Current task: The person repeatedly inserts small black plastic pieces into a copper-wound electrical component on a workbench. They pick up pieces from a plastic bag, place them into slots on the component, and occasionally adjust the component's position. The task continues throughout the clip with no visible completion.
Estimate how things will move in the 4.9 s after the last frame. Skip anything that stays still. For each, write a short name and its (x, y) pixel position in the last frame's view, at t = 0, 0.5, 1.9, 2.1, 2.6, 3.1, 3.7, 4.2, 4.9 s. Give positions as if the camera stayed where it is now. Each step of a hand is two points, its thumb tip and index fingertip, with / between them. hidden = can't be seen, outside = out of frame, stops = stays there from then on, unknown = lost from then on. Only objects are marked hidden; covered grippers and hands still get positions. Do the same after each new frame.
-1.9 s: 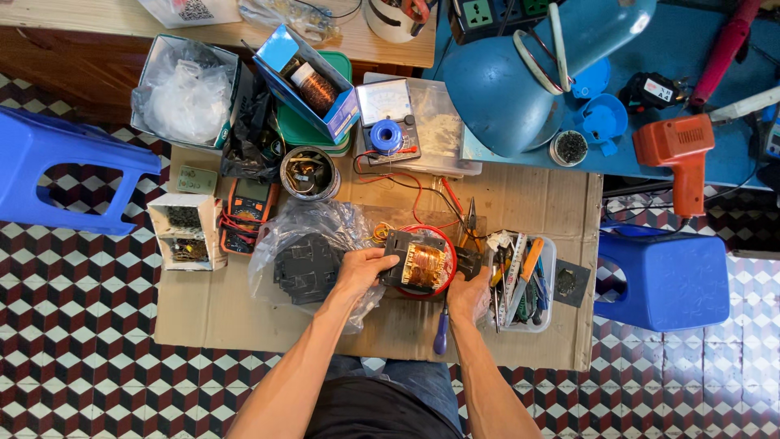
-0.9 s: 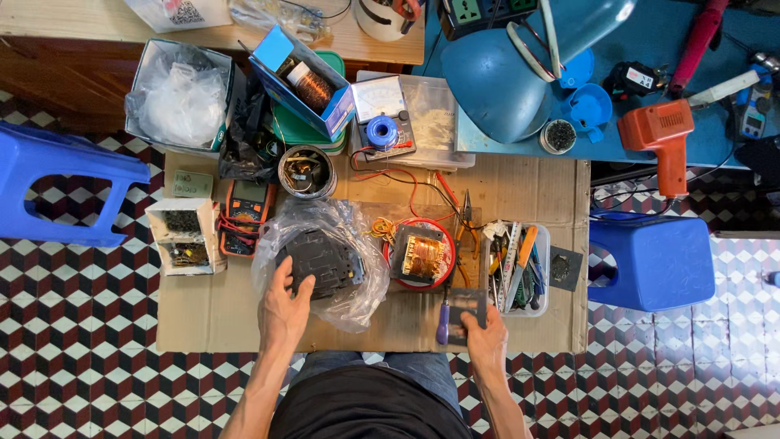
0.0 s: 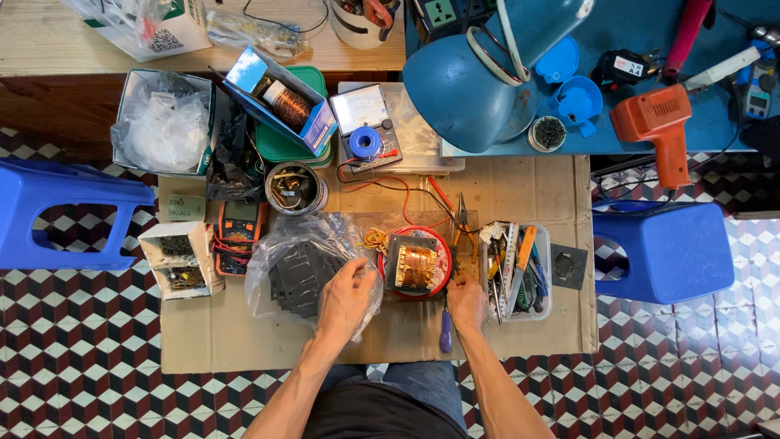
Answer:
dark E-shaped plate: hidden hidden (394, 256) (395, 256) (391, 258) (392, 258) (352, 270) (301, 277) hidden
dark E-shaped plate: hidden hidden (450, 260) (459, 262) (468, 266) (462, 263) (478, 319) (314, 292) hidden
left hand: (373, 272)/(364, 259) (368, 246)/(375, 246) (399, 253)/(396, 253) (407, 256)/(392, 258) (400, 257)/(392, 258) (401, 254)/(390, 261) (338, 270)/(340, 266) (280, 278)/(277, 264) (407, 260)/(395, 259)
right hand: (447, 274)/(455, 279) (439, 336)/(436, 340) (436, 258)/(434, 254) (454, 263)/(453, 261) (463, 265)/(458, 260) (447, 257)/(451, 265) (475, 308)/(476, 296) (312, 288)/(313, 267) (432, 263)/(434, 256)

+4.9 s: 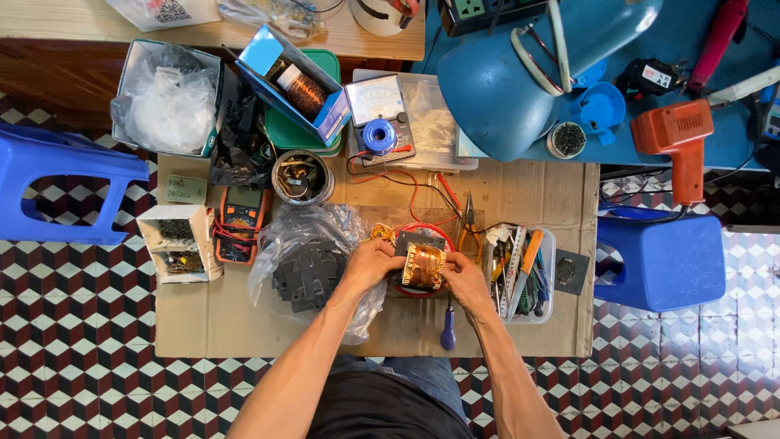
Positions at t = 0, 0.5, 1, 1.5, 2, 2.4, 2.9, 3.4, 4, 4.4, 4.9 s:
dark E-shaped plate: (401, 256) (400, 255) (399, 256) (382, 252) (304, 265) hidden hidden hidden hidden hidden hidden
dark E-shaped plate: hidden (451, 266) (483, 298) (463, 326) (335, 289) hidden hidden hidden hidden hidden hidden
dark E-shaped plate: hidden hidden hidden hidden hidden hidden hidden (398, 256) (392, 253) (366, 257) (300, 270)
dark E-shaped plate: hidden hidden hidden hidden hidden hidden hidden (454, 267) (468, 320) (438, 326) (321, 279)
left hand: (412, 258)/(399, 255) (410, 255)/(403, 252) (413, 255)/(401, 253) (371, 249)/(372, 253) (279, 261)/(272, 251) (368, 257)/(365, 247) (409, 253)/(398, 251) (412, 253)/(400, 250) (398, 249)/(395, 256) (365, 250)/(366, 254) (276, 264)/(273, 252)
right hand: (436, 262)/(438, 255) (443, 261)/(440, 253) (489, 294)/(486, 289) (468, 318)/(467, 306) (339, 273)/(334, 259) (449, 290)/(443, 289) (433, 256)/(433, 250) (450, 263)/(445, 256) (478, 318)/(471, 310) (449, 320)/(441, 313) (315, 264)/(313, 263)

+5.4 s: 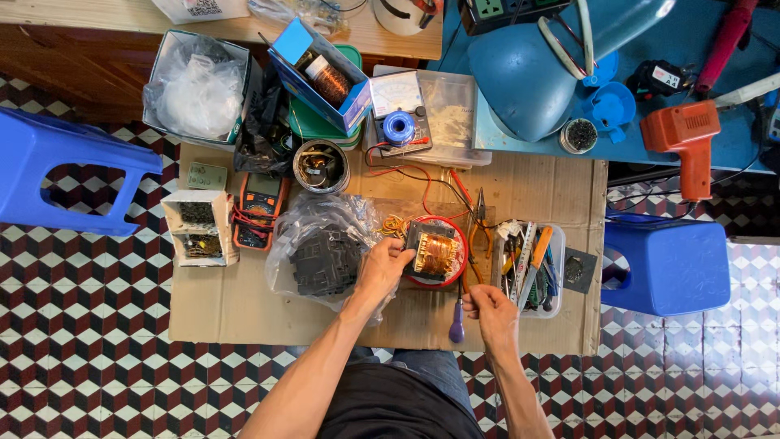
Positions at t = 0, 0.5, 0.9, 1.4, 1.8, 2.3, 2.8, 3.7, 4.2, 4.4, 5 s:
dark E-shaped plate: hidden (409, 248) (410, 249) (409, 249) (403, 245) (322, 263) hidden hidden hidden hidden hidden
dark E-shaped plate: hidden hidden (459, 261) (488, 296) (479, 323) (351, 274) hidden hidden hidden hidden hidden
dark E-shaped plate: hidden hidden hidden hidden hidden hidden hidden (457, 262) (478, 296) (475, 316) (453, 326)
left hand: (417, 246)/(405, 238) (418, 245)/(410, 246) (417, 244)/(412, 246) (421, 249)/(408, 250) (401, 241)/(399, 244) (296, 252)/(295, 242) (417, 249)/(403, 243) (416, 251)/(402, 251) (412, 248)/(407, 252) (405, 247)/(401, 252) (395, 240)/(392, 246)
right hand: (475, 284)/(468, 285) (445, 256)/(443, 251) (453, 257)/(453, 254) (497, 294)/(494, 293) (487, 319)/(483, 320) (359, 261)/(355, 270) (466, 277)/(460, 282) (452, 260)/(451, 260) (486, 294)/(483, 295) (483, 315)/(477, 314) (463, 320)/(454, 320)

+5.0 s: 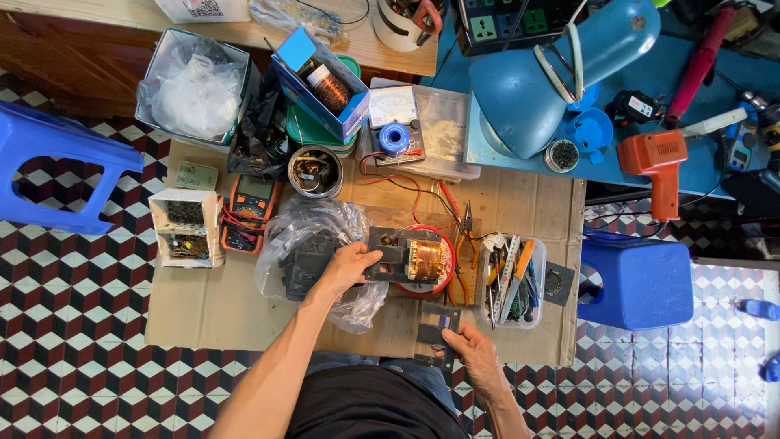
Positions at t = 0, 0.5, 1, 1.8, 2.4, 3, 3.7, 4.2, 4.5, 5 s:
dark E-shaped plate: (386, 254) (342, 261) (316, 258) hidden hidden hidden hidden hidden hidden hidden
dark E-shaped plate: (438, 337) (399, 306) (333, 265) hidden hidden hidden hidden hidden hidden hidden
dark E-shaped plate: hidden hidden hidden hidden hidden hidden hidden (438, 275) (441, 272) (462, 313)
left hand: (384, 250)/(380, 256) (338, 260)/(339, 262) (297, 243)/(294, 235) (406, 256)/(396, 254) (407, 256)/(398, 254) (402, 252)/(399, 256) (402, 257)/(395, 257) (404, 260)/(399, 256) (404, 257)/(399, 254) (397, 251)/(392, 251)
right hand: (448, 331)/(438, 331) (412, 308)/(405, 304) (344, 264)/(340, 251) (427, 262)/(428, 258) (450, 268)/(445, 274) (420, 258)/(433, 254) (430, 268)/(427, 266) (435, 268)/(436, 274) (431, 266)/(435, 271) (473, 313)/(468, 315)

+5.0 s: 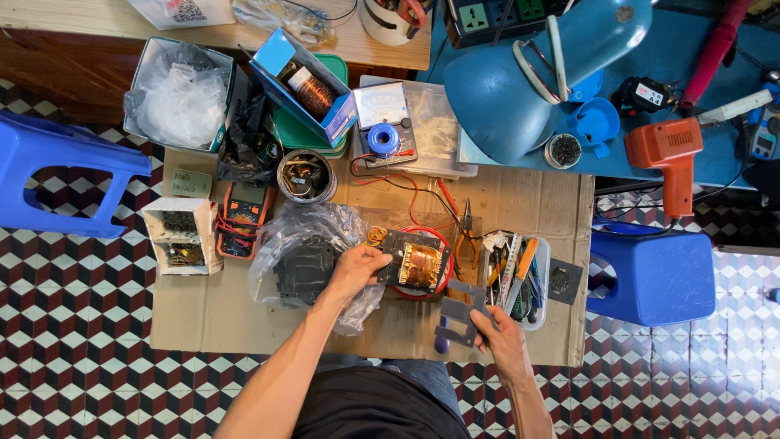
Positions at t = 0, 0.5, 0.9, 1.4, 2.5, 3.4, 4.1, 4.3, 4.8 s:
clear plastic bag of dark plates: (311, 265) (311, 265) (311, 265) (311, 265) (311, 265) (304, 261) (293, 261) (292, 256) (317, 255)
dark E-shaped plate: (390, 257) (332, 262) (307, 263) hidden hidden hidden hidden hidden hidden
dark E-shaped plate: (464, 313) (464, 292) (343, 299) hidden hidden hidden hidden hidden hidden
left hand: (395, 252)/(390, 251) (320, 264)/(318, 264) (293, 272)/(291, 259) (315, 323)/(308, 318) (289, 279)/(271, 258) (267, 222)/(267, 221) (260, 215)/(274, 225) (260, 218)/(273, 228) (283, 203)/(287, 196)
right hand: (475, 313)/(471, 315) (473, 292)/(470, 293) (355, 282)/(357, 289) (427, 297)/(423, 300) (333, 270)/(337, 265) (349, 284)/(332, 296) (331, 277)/(320, 293) (338, 272)/(325, 287) (379, 264)/(363, 270)

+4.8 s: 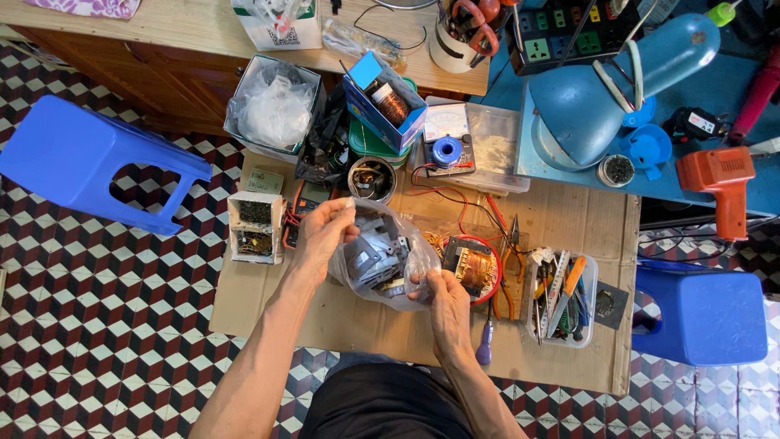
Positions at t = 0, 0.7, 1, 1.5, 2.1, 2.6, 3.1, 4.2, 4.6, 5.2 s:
dark E-shaped plate: hidden hidden hidden hidden hidden hidden hidden (450, 264) (446, 259) (396, 253)
dark E-shaped plate: hidden hidden hidden hidden hidden hidden hidden (513, 281) (523, 315) (510, 341)
left hand: (353, 208)/(354, 203) (318, 241)/(333, 243) (320, 240)/(328, 240) (327, 238)/(343, 242) (431, 284)/(430, 270) (427, 259)/(424, 251) (458, 262)/(442, 260) (463, 262)/(446, 261) (457, 257)/(449, 260) (385, 264)/(389, 265)
right hand: (434, 272)/(417, 278) (440, 292)/(424, 297) (430, 285)/(415, 292) (406, 287)/(393, 295) (512, 316)/(502, 313) (468, 269)/(470, 270) (474, 268)/(471, 265) (515, 273)/(519, 279) (530, 308)/(526, 310) (522, 326)/(511, 335)

